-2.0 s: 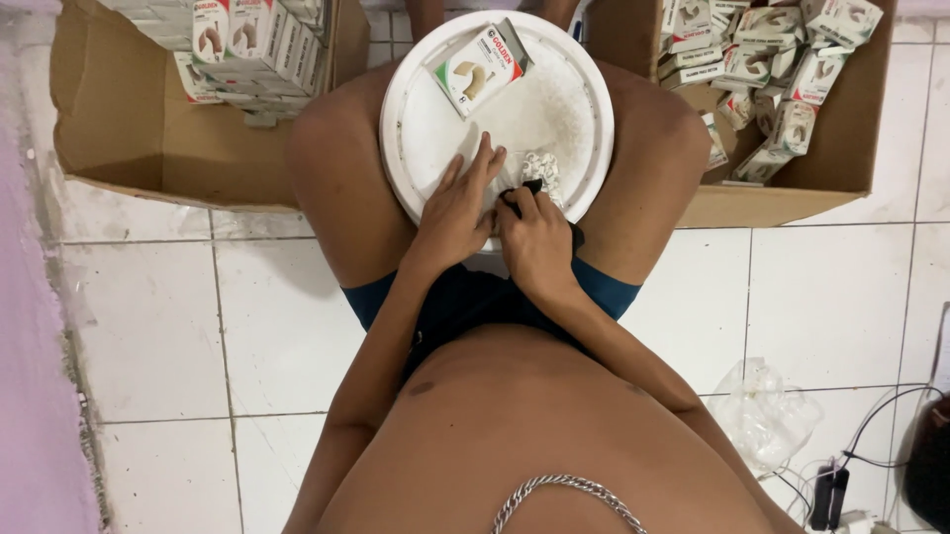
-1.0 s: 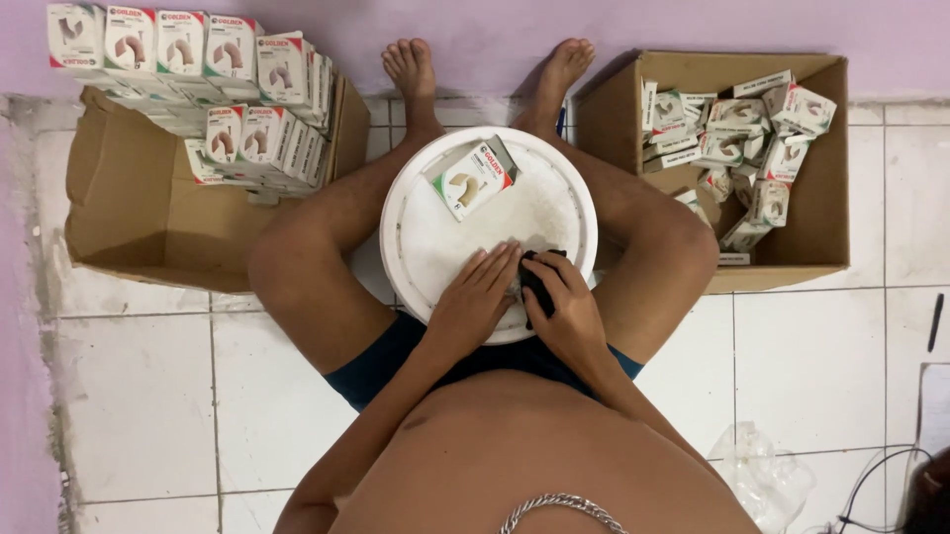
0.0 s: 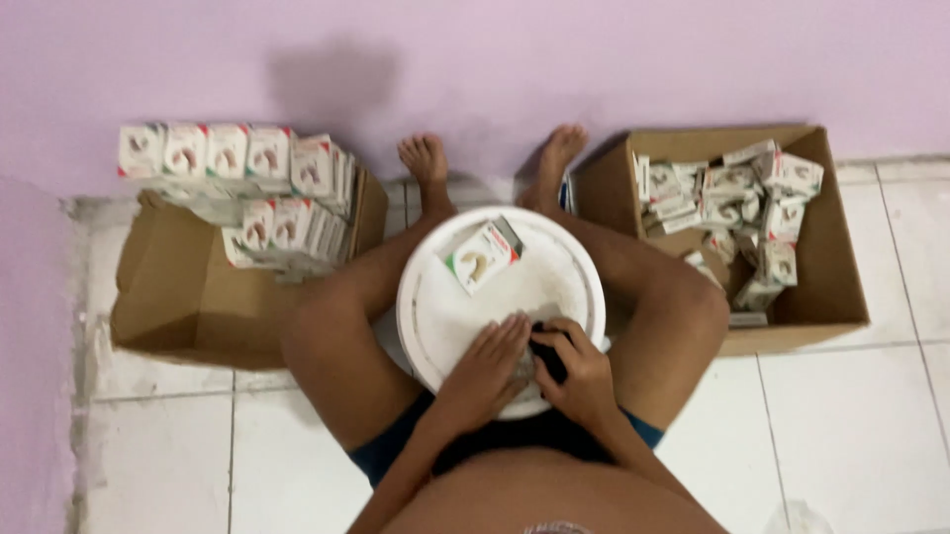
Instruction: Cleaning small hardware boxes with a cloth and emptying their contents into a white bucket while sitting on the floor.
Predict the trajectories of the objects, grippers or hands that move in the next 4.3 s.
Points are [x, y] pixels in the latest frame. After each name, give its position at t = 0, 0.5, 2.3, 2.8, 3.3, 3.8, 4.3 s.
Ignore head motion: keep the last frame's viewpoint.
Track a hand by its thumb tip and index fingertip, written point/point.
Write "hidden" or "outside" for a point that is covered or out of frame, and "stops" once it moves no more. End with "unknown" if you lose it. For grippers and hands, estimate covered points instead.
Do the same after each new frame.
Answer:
black cloth: [548, 356] [546, 355] [556, 352] [556, 352] [556, 352] [540, 348] [529, 322]
clear plastic bag of white cable clips: [525, 371] [527, 366] [524, 364] [520, 360] [516, 357] [512, 354] [508, 365]
left hand: [525, 373]/[528, 318] [524, 373]/[529, 326] [528, 371]/[534, 323] [524, 369]/[532, 321] [525, 371]/[533, 323] [505, 365]/[506, 312] [505, 356]/[493, 310]

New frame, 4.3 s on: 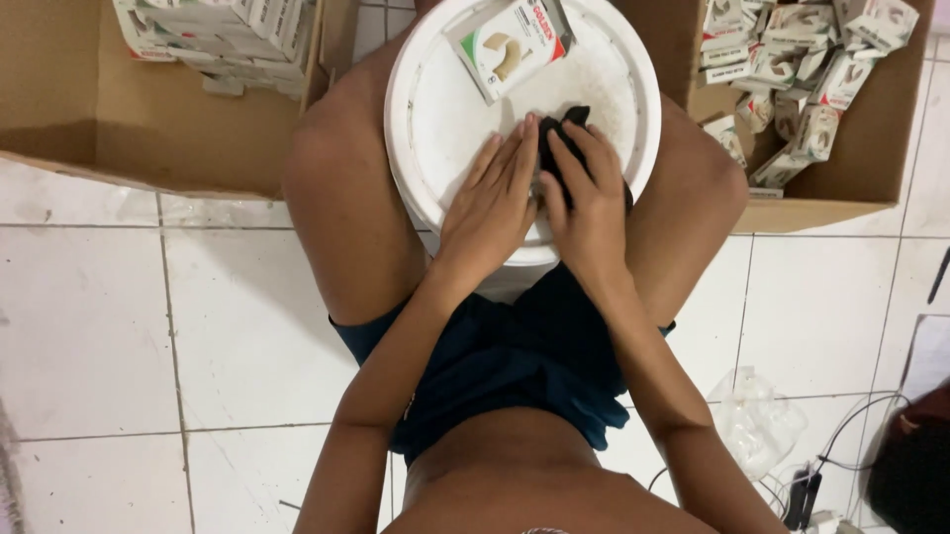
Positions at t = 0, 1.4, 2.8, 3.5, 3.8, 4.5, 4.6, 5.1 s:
black cloth: [564, 151] [556, 167] [557, 165] [559, 180] [560, 178] [555, 200] [559, 191] [565, 173]
clear plastic bag of white cable clips: [537, 200] [535, 195] [525, 189] [530, 195] [531, 193] [525, 190] [529, 190] [530, 181]
left hand: [531, 191]/[533, 117] [536, 190]/[533, 127] [528, 193]/[526, 126] [522, 191]/[526, 128] [523, 193]/[528, 129] [513, 185]/[527, 102] [519, 185]/[528, 103] [523, 184]/[527, 104]
right hand: [543, 169]/[553, 131] [548, 185]/[548, 146] [536, 186]/[539, 146] [551, 193]/[537, 166] [553, 186]/[538, 164] [539, 209]/[531, 187] [549, 193]/[539, 172] [557, 166]/[550, 154]

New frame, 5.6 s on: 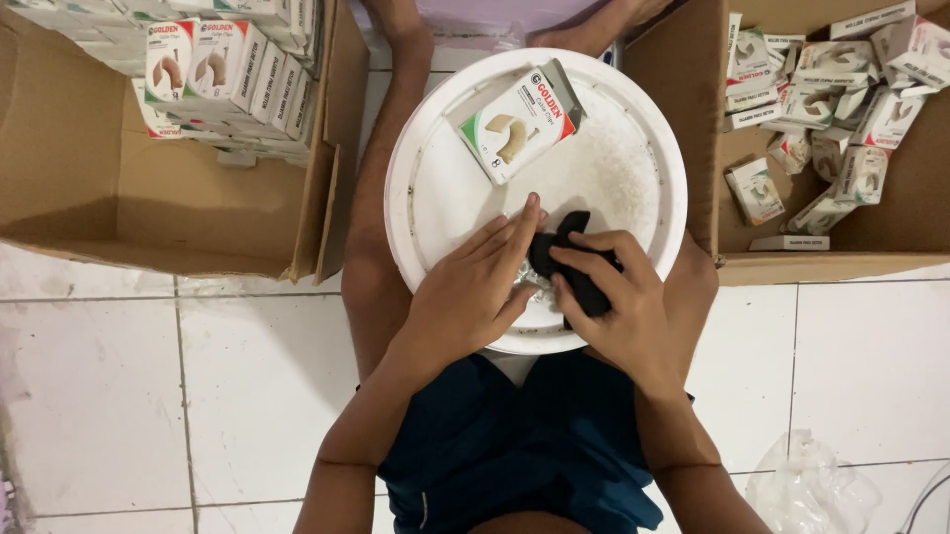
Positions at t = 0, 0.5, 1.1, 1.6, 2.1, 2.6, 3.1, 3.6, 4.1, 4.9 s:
black cloth: [574, 264] [573, 272] [553, 268] [551, 292] [548, 288] [549, 252] [616, 230] [628, 238] stops
clear plastic bag of white cable clips: [537, 274] [541, 246] [527, 271] [555, 247] [549, 245] [522, 279] [547, 261] [539, 268] stops
left hand: [533, 287]/[536, 200] [514, 275]/[530, 199] [524, 290]/[515, 191] [520, 289]/[513, 192] [520, 290]/[517, 195] [523, 300]/[516, 196] [530, 294]/[532, 210] [497, 252]/[522, 226] [491, 257]/[511, 216] [543, 285]/[533, 218]
right hand: [554, 272]/[554, 255] [559, 283]/[553, 262] [537, 278]/[532, 257] [545, 315]/[530, 289] [539, 308]/[529, 291] [535, 265]/[525, 249] [587, 233]/[611, 200] [523, 296]/[523, 253] [549, 291]/[535, 282] [613, 277]/[614, 258]

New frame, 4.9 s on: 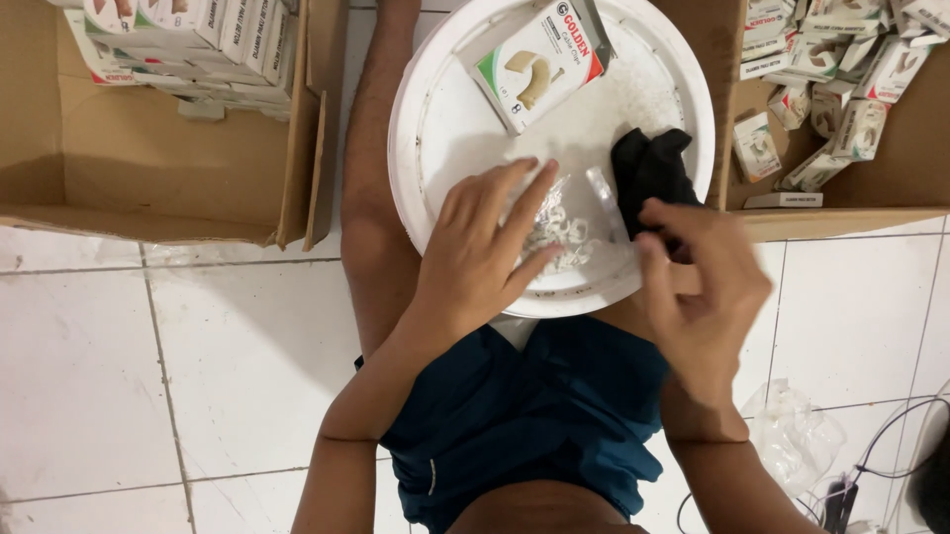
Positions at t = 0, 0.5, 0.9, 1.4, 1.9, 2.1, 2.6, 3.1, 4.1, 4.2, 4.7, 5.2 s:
black cloth: [655, 181] [642, 198] [603, 208] [585, 203] [599, 197] [599, 231] [585, 247] [570, 233] [575, 233] [596, 234] [604, 232] [573, 232]
clear plastic bag of white cable clips: [567, 225] [568, 213] [559, 223] [551, 226] [557, 219] [563, 223] [576, 201] [561, 196] [561, 189] [557, 201] [555, 205] [558, 197]
left hand: [562, 241]/[558, 166] [561, 230]/[557, 176] [538, 215]/[553, 158] [538, 222]/[547, 159] [544, 226]/[544, 158] [552, 219]/[561, 162] [548, 211]/[559, 162] [526, 223]/[528, 166] [526, 227]/[529, 158] [533, 225]/[530, 156] [531, 224]/[530, 155] [535, 256]/[509, 143]
right hand: [647, 230]/[647, 210] [634, 211]/[638, 169] [585, 228]/[584, 182] [577, 212]/[572, 172] [592, 205]/[585, 166] [582, 237]/[586, 202] [563, 269]/[571, 224] [551, 260]/[556, 214] [558, 256]/[549, 223] [582, 256]/[575, 222] [592, 251]/[584, 217] [565, 262]/[550, 227]

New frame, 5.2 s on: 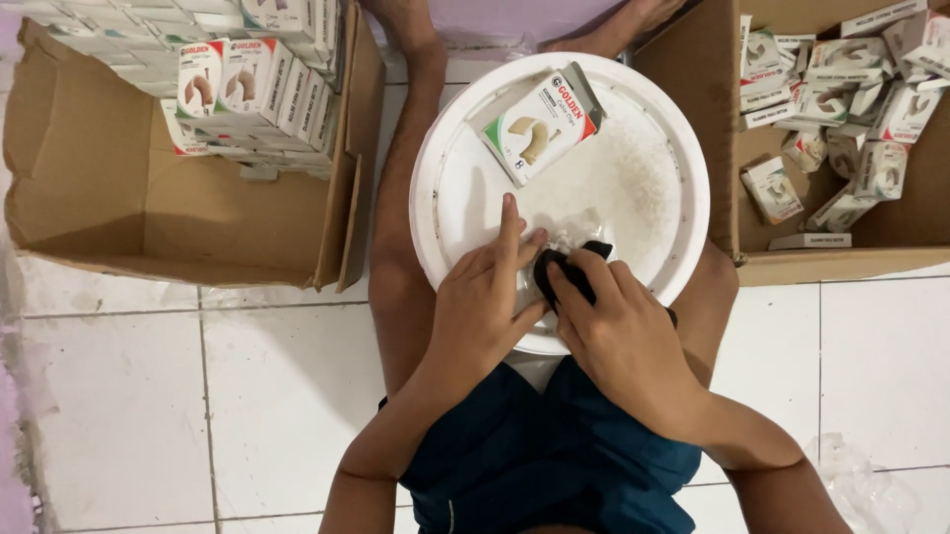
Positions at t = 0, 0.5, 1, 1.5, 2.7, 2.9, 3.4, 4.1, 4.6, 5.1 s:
small white Golden cable clip box: [542, 126] [542, 126] [542, 126] [542, 126] [542, 126] [542, 126] [546, 123] [513, 152] stops
black cloth: [572, 276] [553, 263] [552, 292] [575, 269] [636, 238] [663, 225] stops
clear plastic bag of white cable clips: [558, 245] [538, 281] [566, 248] [546, 273] [574, 270] [554, 268] [523, 258] [567, 214] [570, 206] [566, 202]
left hand: [541, 299]/[510, 199] [541, 309]/[509, 204] [539, 309]/[509, 205] [552, 308]/[515, 205] [551, 295]/[562, 262] [525, 279]/[550, 266] [541, 188]/[537, 120] [540, 213]/[537, 218] [536, 230]/[538, 229] [538, 228]/[538, 222]
right hand: [568, 303]/[552, 272] [554, 272]/[543, 248] [559, 310]/[546, 291] [583, 282]/[575, 239] [629, 252]/[636, 208] [568, 298]/[569, 234] [541, 271]/[517, 238] [582, 224]/[543, 186] [583, 208]/[564, 175] [552, 221]/[555, 176]

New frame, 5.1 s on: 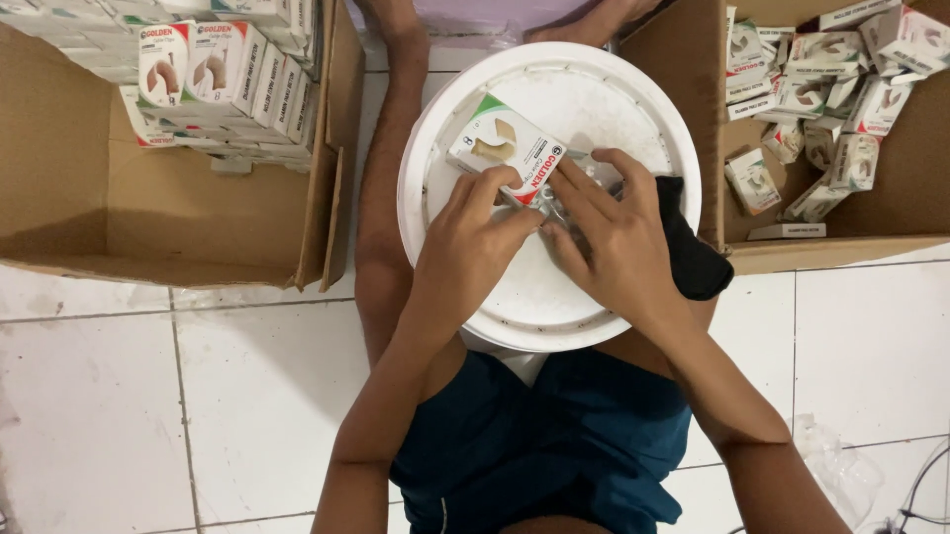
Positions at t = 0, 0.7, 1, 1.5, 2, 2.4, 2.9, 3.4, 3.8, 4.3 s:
small white Golden cable clip box: [508, 150] [499, 141] [506, 159] [500, 187] [503, 184] [498, 172] [543, 184] [535, 145] [537, 155] [539, 160]
clear plastic bag of white cable clips: [561, 199] [539, 208] [555, 207] hidden hidden hidden hidden hidden hidden hidden
left hand: [533, 225]/[533, 220] [497, 164]/[499, 115] [533, 215]/[496, 110] [520, 241]/[527, 143] [521, 226]/[530, 147] [526, 211]/[513, 131] [573, 259]/[552, 97] [574, 212]/[525, 103] [540, 183]/[534, 131] [529, 176]/[527, 123]
right hand: [547, 219]/[550, 172] [538, 267]/[528, 197] [556, 237]/[549, 202] [539, 298]/[517, 220] [508, 280]/[519, 213] [533, 228]/[527, 197] [605, 153]/[564, 147] [553, 100]/[528, 84] [597, 124]/[551, 126] [570, 155]/[567, 106]

